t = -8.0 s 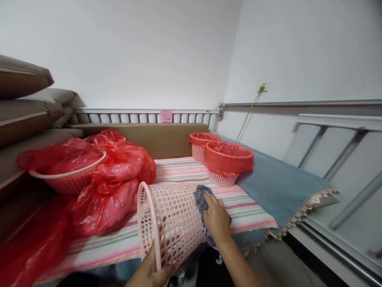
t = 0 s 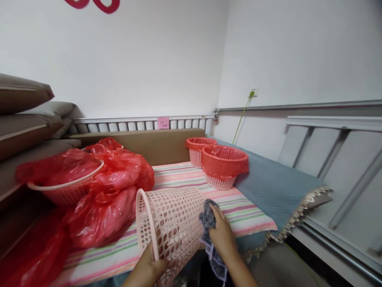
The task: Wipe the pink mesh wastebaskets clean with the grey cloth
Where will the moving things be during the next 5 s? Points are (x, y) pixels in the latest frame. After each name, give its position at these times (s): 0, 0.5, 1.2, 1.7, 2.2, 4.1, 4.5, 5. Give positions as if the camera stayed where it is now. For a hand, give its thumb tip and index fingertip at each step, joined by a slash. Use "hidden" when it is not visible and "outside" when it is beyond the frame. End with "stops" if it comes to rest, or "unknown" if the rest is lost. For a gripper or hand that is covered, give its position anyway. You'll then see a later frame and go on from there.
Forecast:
pink mesh wastebasket: (171, 225) (169, 225) (166, 225) (168, 217) (164, 219) (142, 238) (136, 249) (146, 233)
grey cloth: (209, 224) (160, 234) (191, 214) (157, 228) (155, 232) (131, 245) (183, 218) (132, 247)
right hand: (216, 229)/(209, 205) (167, 263)/(153, 229) (198, 228)/(190, 205) (167, 248)/(151, 224) (160, 249)/(147, 227) (147, 265)/(129, 233) (190, 218)/(183, 202) (147, 266)/(129, 234)

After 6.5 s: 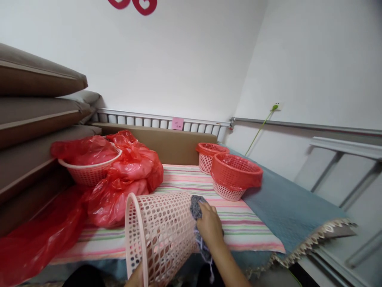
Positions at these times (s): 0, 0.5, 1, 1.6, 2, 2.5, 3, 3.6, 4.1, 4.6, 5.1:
pink mesh wastebasket: (161, 233) (160, 234) (167, 222) (161, 233) (168, 222) (161, 233) (159, 238) (162, 230) (157, 238) stops
grey cloth: (198, 216) (192, 215) (150, 228) (198, 213) (148, 227) (198, 218) (202, 229) (147, 230) (202, 225) (202, 230) (193, 234)
left hand: (161, 282)/(165, 244) (158, 257)/(156, 217) (159, 261)/(153, 226) (162, 266)/(158, 225) (160, 267)/(162, 242) (165, 266)/(163, 222) (159, 273)/(161, 225) (158, 272)/(161, 231) (157, 285)/(163, 231) (158, 274)/(159, 224) (160, 266)/(160, 223)
right hand: (203, 218)/(196, 201) (196, 219)/(190, 203) (155, 255)/(141, 224) (203, 213)/(198, 200) (151, 249)/(139, 221) (205, 223)/(196, 207) (202, 217)/(202, 203) (155, 252)/(140, 223) (206, 221)/(202, 208) (199, 217)/(203, 208) (191, 205)/(194, 198)

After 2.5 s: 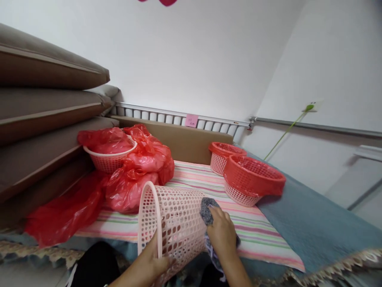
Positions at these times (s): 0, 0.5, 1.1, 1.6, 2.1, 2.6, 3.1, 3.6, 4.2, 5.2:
grey cloth: (209, 217) (212, 228) (160, 221) (213, 225) (212, 229) (204, 232) (206, 237) (209, 235) (165, 227) (193, 227)
left hand: (177, 256)/(175, 216) (170, 262)/(173, 217) (170, 261)/(173, 223) (168, 272)/(176, 224) (170, 262)/(172, 217) (173, 256)/(173, 216) (173, 255)/(172, 216) (172, 259)/(172, 216) (176, 257)/(176, 218) (172, 262)/(172, 221)
right hand: (216, 224)/(208, 206) (213, 216)/(214, 202) (167, 242)/(154, 213) (217, 222)/(214, 208) (211, 216)/(215, 208) (204, 203)/(207, 196) (205, 215)/(204, 202) (212, 215)/(213, 201) (177, 240)/(159, 214) (209, 238)/(192, 214)

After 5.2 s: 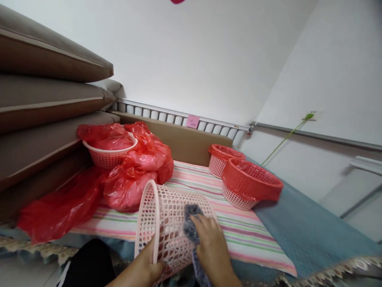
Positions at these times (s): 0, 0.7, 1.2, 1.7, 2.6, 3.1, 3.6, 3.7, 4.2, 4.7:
pink mesh wastebasket: (173, 227) (177, 224) (175, 227) (178, 233) (182, 226) (175, 234) (186, 218) (186, 219) (179, 232) (183, 224)
grey cloth: (193, 229) (177, 230) (207, 238) (204, 241) (163, 233) (210, 247) (165, 228) (168, 228) (214, 247) (167, 232)
left hand: (172, 264)/(173, 221) (176, 265)/(178, 231) (178, 273)/(179, 230) (177, 242)/(174, 215) (170, 259)/(174, 230) (174, 261)/(177, 225) (177, 258)/(178, 236) (179, 256)/(179, 234) (182, 262)/(183, 226) (176, 264)/(177, 247)
right hand: (208, 241)/(192, 215) (184, 223)/(175, 197) (214, 224)/(203, 206) (202, 232)/(205, 211) (168, 257)/(157, 222) (215, 233)/(208, 213) (164, 250)/(161, 213) (169, 251)/(165, 212) (218, 228)/(213, 209) (170, 255)/(161, 222)

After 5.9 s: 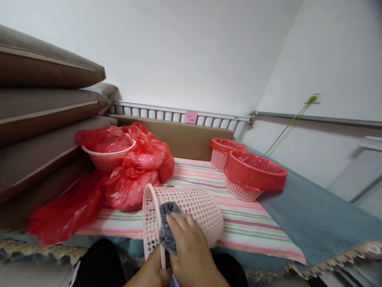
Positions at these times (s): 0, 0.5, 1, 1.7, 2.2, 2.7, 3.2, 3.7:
pink mesh wastebasket: (182, 219) (175, 227) (181, 219) (176, 224) (176, 227) (177, 229) (182, 218) (175, 228)
grey cloth: (168, 228) (212, 237) (168, 224) (209, 237) (166, 228) (218, 239) (163, 222) (217, 235)
left hand: (184, 265)/(185, 239) (182, 266)/(189, 235) (180, 272)/(182, 244) (178, 250)/(180, 215) unknown
right hand: (176, 251)/(165, 215) (215, 221)/(212, 203) (175, 243)/(168, 212) (211, 221)/(205, 203) (171, 252)/(164, 216) (223, 225)/(217, 207) (173, 246)/(159, 213) (220, 217)/(216, 201)

